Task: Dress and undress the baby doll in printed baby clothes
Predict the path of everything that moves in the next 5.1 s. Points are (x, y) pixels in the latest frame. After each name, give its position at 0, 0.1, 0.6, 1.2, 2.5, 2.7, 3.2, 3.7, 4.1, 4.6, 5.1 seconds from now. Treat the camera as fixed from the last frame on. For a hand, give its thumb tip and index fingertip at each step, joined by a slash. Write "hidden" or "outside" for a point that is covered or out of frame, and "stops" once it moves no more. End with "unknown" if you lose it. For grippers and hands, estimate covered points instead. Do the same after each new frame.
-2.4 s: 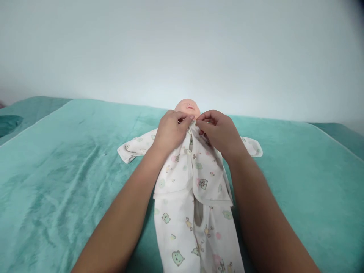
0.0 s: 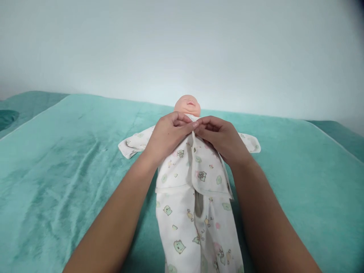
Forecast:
white printed baby shirt: (192, 156) (191, 156) (191, 156) (188, 158) (190, 152) (190, 152) (191, 148) (193, 155) stops
white printed baby pants: (198, 230) (198, 230) (198, 230) (198, 230) (198, 230) (198, 230) (198, 230) (198, 230) (197, 229) (193, 249) outside
left hand: (198, 126)/(192, 125) (198, 128)/(191, 124) (190, 137)/(188, 136) (198, 141)/(196, 148) (154, 137)/(156, 134) (134, 155)/(131, 141) (105, 149)/(114, 144) (128, 197)/(131, 182) outside outside (134, 252)/(141, 234)
right hand: (195, 130)/(194, 129) (193, 133)/(193, 129) (192, 144)/(209, 154) (198, 144)/(204, 153) (225, 128)/(226, 127) (248, 145)/(252, 145) (263, 139)/(265, 139) (227, 269)/(224, 229) outside outside (260, 237)/(250, 226)

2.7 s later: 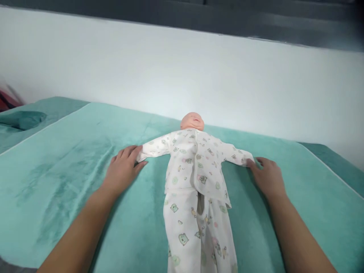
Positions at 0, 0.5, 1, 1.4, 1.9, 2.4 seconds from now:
white printed baby pants: (199, 234) (199, 234) (199, 234) (198, 230) (195, 244) (202, 272)
left hand: (146, 159)/(144, 147) (123, 152)/(129, 148) (142, 193)/(143, 182) outside outside (149, 234)/(153, 224)
right hand: (245, 159)/(249, 160) (258, 156)/(260, 156) (224, 264)/(222, 228) outside outside (251, 230)/(244, 225)

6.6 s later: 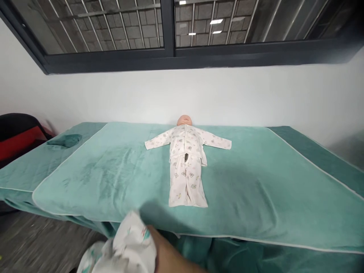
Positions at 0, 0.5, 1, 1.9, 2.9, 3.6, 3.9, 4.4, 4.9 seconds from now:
baby garment with teal print: (124, 249) (245, 164) (242, 161) stops
right hand: outside/(127, 239) (252, 160)/(251, 151) (236, 143)/(241, 139) (183, 127)/(185, 129) (188, 128)/(185, 128) (185, 128)/(186, 130) (185, 138)/(187, 138) (186, 136)/(187, 140) (187, 135)/(187, 141)

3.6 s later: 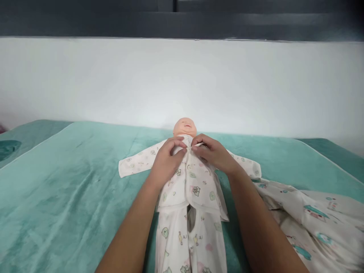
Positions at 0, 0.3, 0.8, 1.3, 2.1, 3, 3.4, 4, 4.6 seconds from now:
baby doll: (185, 127) (185, 127) (185, 127) (185, 127) (185, 127) (184, 131) (186, 129) (203, 133) (194, 134)
white printed baby shirt: (189, 174) (190, 176) (191, 175) (191, 174) (218, 169) (159, 168) (157, 170) (170, 171) (160, 175)
left hand: (185, 151)/(187, 152) (190, 174)/(191, 171) (195, 171)/(192, 173) (197, 174)/(189, 175) (143, 142)/(153, 149) (145, 151)/(150, 150) (142, 152)/(147, 153) (133, 156)/(140, 154) (123, 151)/(126, 144)
right hand: (193, 148)/(195, 151) (193, 171)/(196, 170) (197, 170)/(196, 174) (197, 167)/(196, 177) (231, 151)/(232, 167) (180, 155)/(179, 144) (157, 158)/(157, 150) (184, 140)/(180, 134) (166, 151)/(165, 144)

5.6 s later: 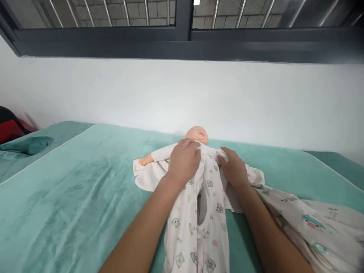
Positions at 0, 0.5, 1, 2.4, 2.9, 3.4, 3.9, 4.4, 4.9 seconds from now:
baby doll: (197, 140) (195, 140) (185, 142) (189, 165) stops
white printed baby pants: (197, 216) (197, 216) (197, 216) (195, 258) (192, 272) outside outside hidden outside
left hand: (195, 150)/(198, 149) (213, 156)/(214, 153) (204, 149)/(205, 146) (178, 206)/(171, 195) (173, 247)/(168, 222) outside/(165, 271) outside/(186, 261) unknown
right hand: (221, 155)/(222, 147) (234, 154)/(233, 147) (249, 151)/(248, 142) (204, 199)/(211, 193) (203, 223)/(213, 223) outside/(206, 259) outside/(211, 267) unknown

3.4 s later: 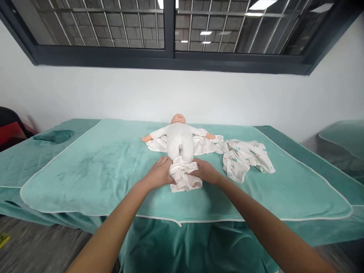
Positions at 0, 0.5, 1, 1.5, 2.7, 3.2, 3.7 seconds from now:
baby doll: (180, 136) (180, 136) (180, 136) (180, 136) (169, 131) (124, 135) (121, 136)
white printed baby shirt: (200, 144) (200, 144) (200, 144) (200, 144) (200, 144) (200, 144) (187, 146)
white printed baby pants: (184, 174) (186, 175) (187, 198) (145, 169) (140, 170) stops
left hand: (174, 182)/(172, 170) (184, 189)/(181, 164) (179, 196)/(184, 177) (121, 168)/(122, 154) (165, 138)/(167, 139) (118, 142)/(124, 144) (122, 159)/(127, 151)
right hand: (190, 174)/(191, 167) (190, 188)/(192, 167) (202, 204)/(191, 195) (154, 149)/(151, 138) (170, 120)/(170, 123) (135, 124)/(138, 123) (176, 140)/(182, 140)

